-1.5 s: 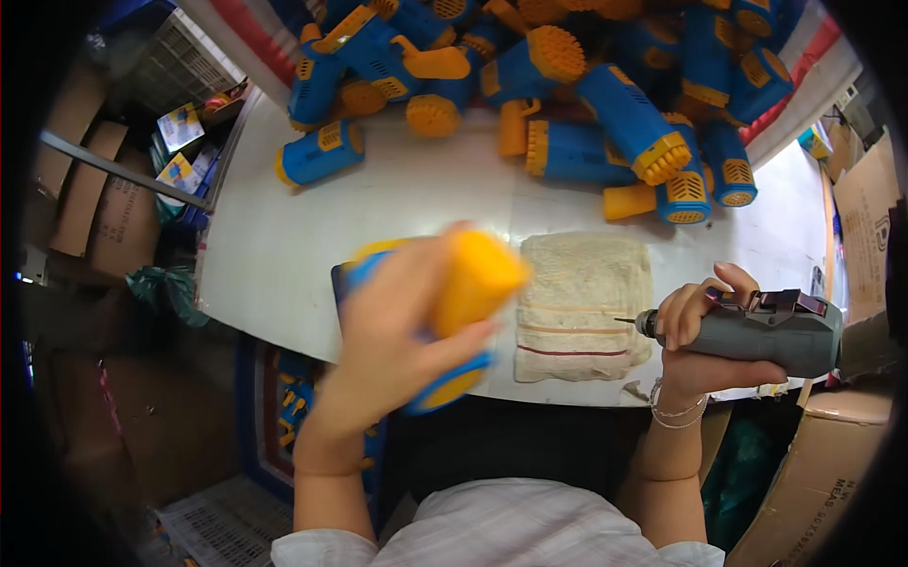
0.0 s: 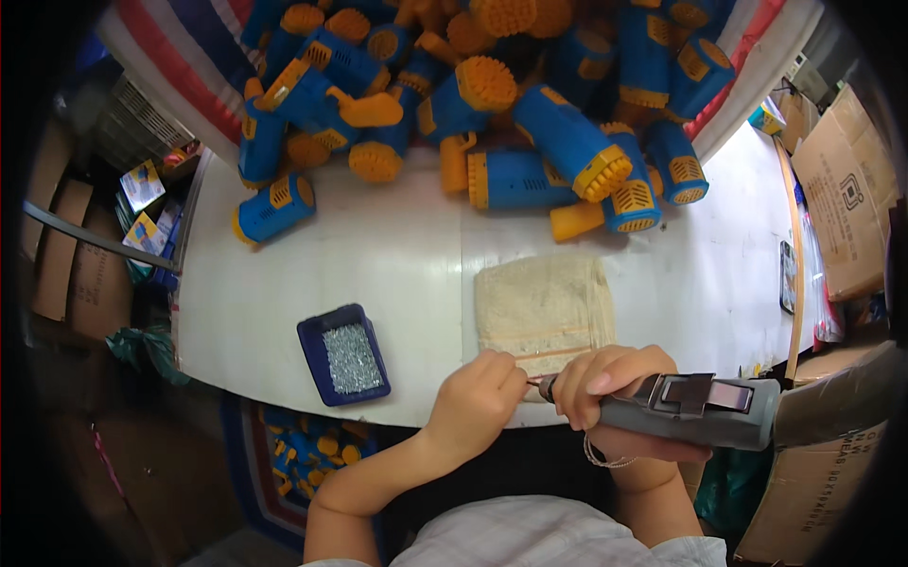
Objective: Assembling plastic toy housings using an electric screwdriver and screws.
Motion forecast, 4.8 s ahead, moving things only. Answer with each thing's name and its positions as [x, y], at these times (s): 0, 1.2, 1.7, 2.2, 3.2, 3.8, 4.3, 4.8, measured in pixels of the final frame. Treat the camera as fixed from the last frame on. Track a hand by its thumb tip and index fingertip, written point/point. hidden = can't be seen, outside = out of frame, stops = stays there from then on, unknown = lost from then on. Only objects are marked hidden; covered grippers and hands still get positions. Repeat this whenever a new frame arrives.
gray electric screwdriver: [674, 408] [667, 348] [639, 326] [685, 340] [681, 418] [726, 411] [729, 401] [659, 367]
blue and yellow toy gun: [514, 180] [464, 355] [461, 351] [266, 392] hidden hidden hidden hidden
blue and yellow toy gun: [567, 139] [567, 139] [567, 139] [567, 139] [567, 139] [567, 139] [485, 278] [440, 306]
left hand: [520, 388]/[518, 381] [434, 355]/[466, 338] [439, 358]/[471, 340] [280, 431]/[255, 378] [506, 386]/[512, 383] [547, 309]/[556, 283] [458, 263]/[428, 197] [506, 348]/[513, 321]
right hand: [720, 459]/[600, 383] [690, 404]/[603, 305] [666, 372]/[582, 305] [733, 390]/[646, 271] [740, 466]/[642, 390] [772, 460]/[689, 399] [761, 447]/[686, 367] [666, 419]/[599, 325]

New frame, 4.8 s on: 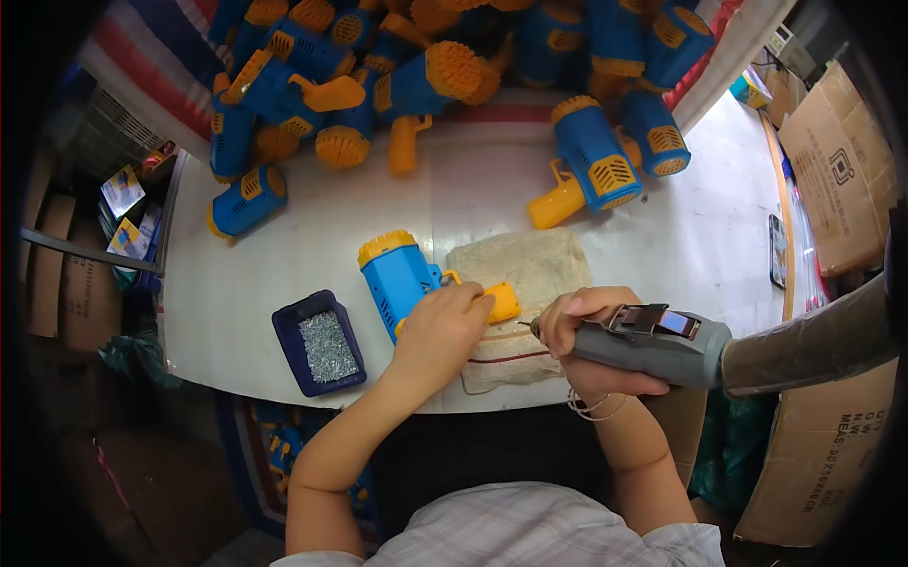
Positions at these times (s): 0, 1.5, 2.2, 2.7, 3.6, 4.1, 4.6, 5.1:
gray electric screwdriver: [638, 344] [651, 358] [675, 397] [730, 387] [679, 368] [618, 312] [642, 314] [595, 264]
blue and yellow toy gun: [596, 156] [596, 156] [596, 156] [593, 152] [399, 261] [400, 274] [390, 273] [210, 462]
left hand: [483, 328]/[489, 300] [333, 353]/[326, 351] [492, 364]/[508, 363] [547, 211]/[536, 183] [481, 296]/[490, 255] [485, 314]/[486, 269] [479, 309]/[477, 265] [271, 420]/[256, 391]
right hand: [647, 400]/[572, 301] [713, 411]/[596, 315] [737, 449]/[625, 378] [771, 441]/[693, 358] [701, 420]/[627, 325] [648, 384]/[554, 274] [683, 365]/[581, 254] [640, 303]/[539, 228]

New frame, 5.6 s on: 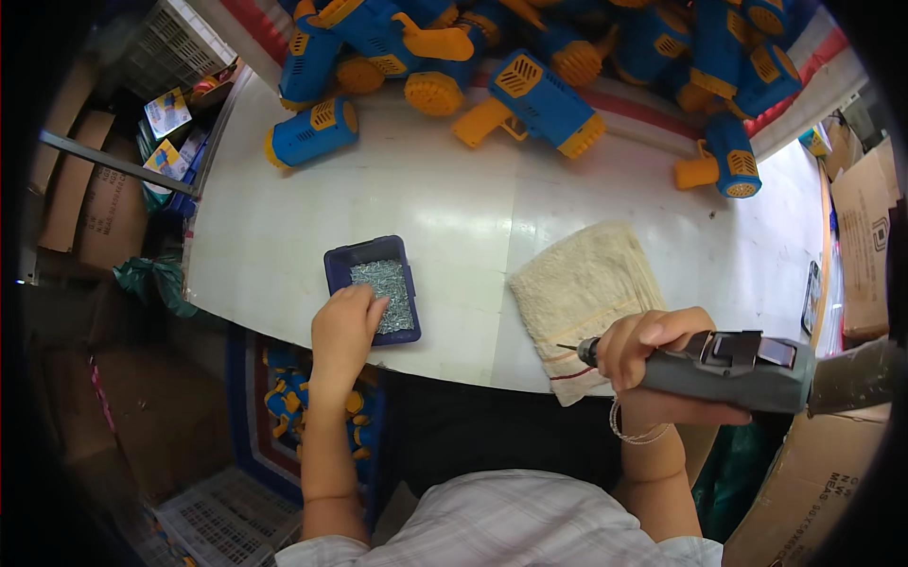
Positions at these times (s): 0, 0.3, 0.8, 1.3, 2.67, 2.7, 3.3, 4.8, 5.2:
gray electric screwdriver: [709, 370] [724, 392] [739, 395] [767, 390] [691, 347] [691, 346] [666, 300] [714, 378] [720, 370]
beige striped cloth: [586, 305] [586, 305] [586, 305] [586, 305] [586, 305] [586, 305] [592, 300] [601, 280] [601, 280]
blue and yellow toy gun: [543, 105] [543, 105] [543, 105] [543, 105] [520, 225] [520, 225] [306, 256] hidden hidden
left hand: [387, 303]/[372, 307] [483, 336]/[480, 331] [540, 329]/[544, 335] [555, 288]/[556, 269] [566, 292]/[572, 278] [566, 293]/[574, 277] [368, 333]/[360, 248] [510, 348]/[512, 339] [533, 348]/[531, 338]
right hand: [753, 429]/[655, 332] [773, 446]/[671, 362] [785, 459]/[729, 375] [803, 436]/[728, 384] [704, 404]/[633, 301] [704, 403]/[632, 303] [686, 337]/[605, 255] [767, 439]/[654, 352] [767, 435]/[659, 351]

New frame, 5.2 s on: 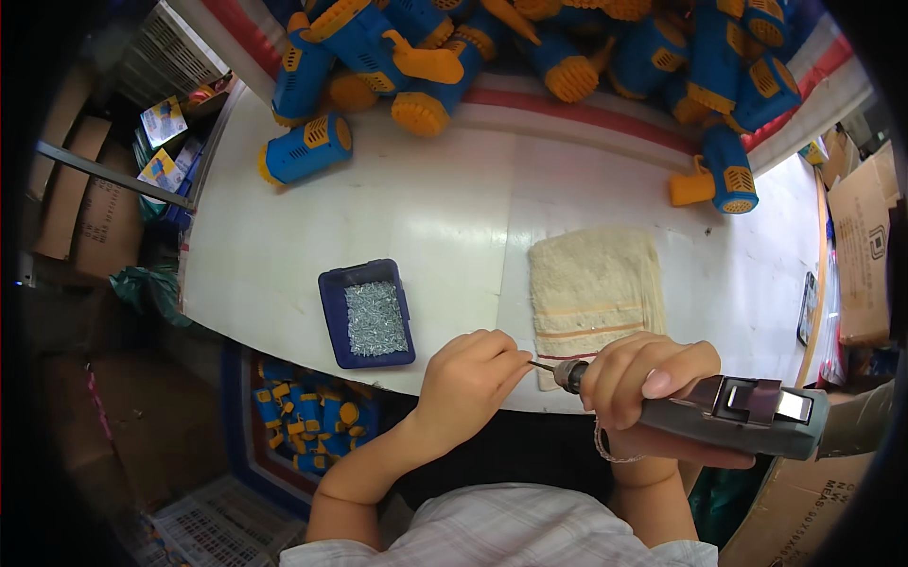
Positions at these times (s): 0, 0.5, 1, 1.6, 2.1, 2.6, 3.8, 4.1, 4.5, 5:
gray electric screwdriver: [709, 407] [725, 395] [753, 385] [710, 359] [719, 344] [705, 362] [723, 421] [728, 412] [751, 405] [715, 379]
blue and yellow toy gun: [362, 43] [362, 43] [366, 78] [479, 295] [470, 296] [262, 430] hidden hidden hidden hidden
blue and yellow toy gun: [305, 150] [305, 150] [305, 150] [305, 150] [305, 150] [305, 150] [305, 150] [291, 153] [387, 188] [491, 292]
left hand: [525, 369]/[523, 359] [552, 362]/[561, 333] [462, 108]/[448, 68] [566, 332]/[552, 298] [563, 332]/[552, 295] [352, 340]/[346, 321] [529, 376]/[546, 370] [328, 157]/[328, 115] [396, 250]/[436, 217] [484, 349]/[523, 352]
right hand: [753, 468]/[648, 389] [763, 454]/[675, 364] [773, 443]/[715, 340] [708, 415]/[661, 310] [748, 401]/[686, 288] [745, 425]/[656, 289] [766, 468]/[691, 409] [768, 462]/[696, 390] [779, 458]/[719, 376] [725, 438]/[656, 321]

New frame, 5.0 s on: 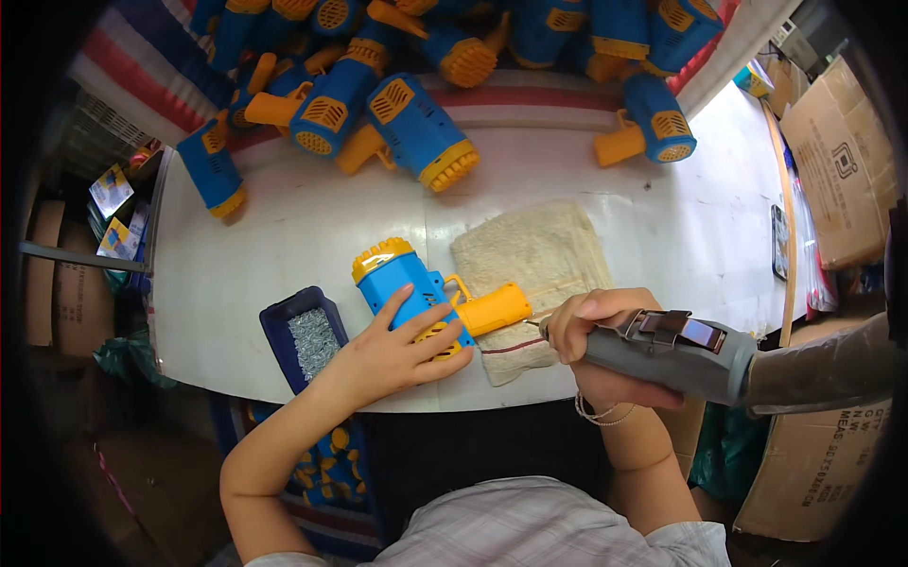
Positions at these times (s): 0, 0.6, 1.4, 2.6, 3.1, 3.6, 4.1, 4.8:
gray electric screwdriver: [660, 354] [665, 335] [637, 373] [665, 401] [691, 401] [716, 389] [700, 404] [611, 324]
blue and yellow toy gun: [416, 301] [380, 302] hidden hidden hidden hidden hidden hidden
blue and yellow toy gun: [421, 132] [421, 132] [421, 132] [421, 132] [421, 132] [380, 157] [417, 221] [399, 276]
left hand: [429, 356]/[466, 352] [403, 356]/[442, 343] [329, 354]/[322, 350] [464, 368]/[470, 362] [392, 198]/[388, 167] [377, 218]/[353, 226] [468, 300]/[483, 274] [505, 314]/[494, 288]
right hand: [683, 418]/[581, 301] [705, 399]/[611, 260] [707, 433]/[565, 318] [741, 451]/[621, 387] [735, 440]/[625, 399] [766, 437]/[670, 363] [733, 457]/[629, 362] [625, 370]/[548, 292]

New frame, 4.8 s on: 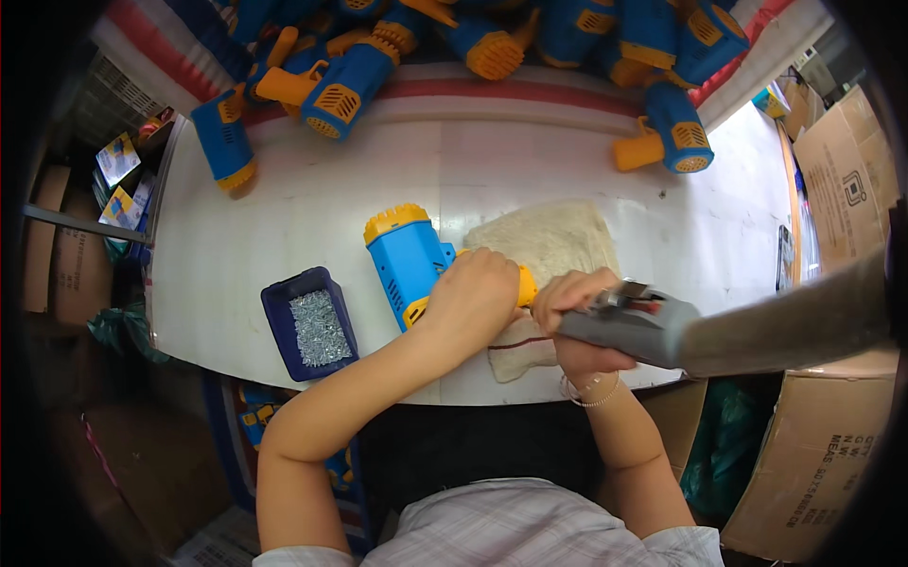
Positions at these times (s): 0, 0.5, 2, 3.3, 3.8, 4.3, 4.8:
gray electric screwdriver: [627, 326] [692, 334] [672, 328] [665, 318] [681, 337] [736, 369] [769, 377]
left hand: [514, 310]/[506, 283] [525, 315]/[529, 302] [495, 305]/[505, 266] [522, 313]/[521, 309] [529, 303]/[522, 305] [572, 333]/[570, 320] [636, 169]/[625, 137]
right hand: [640, 373]/[565, 290] [729, 403]/[638, 275] [691, 391]/[588, 266] [690, 370]/[598, 261] [707, 397]/[619, 284] [753, 430]/[656, 317] [781, 436]/[729, 321]

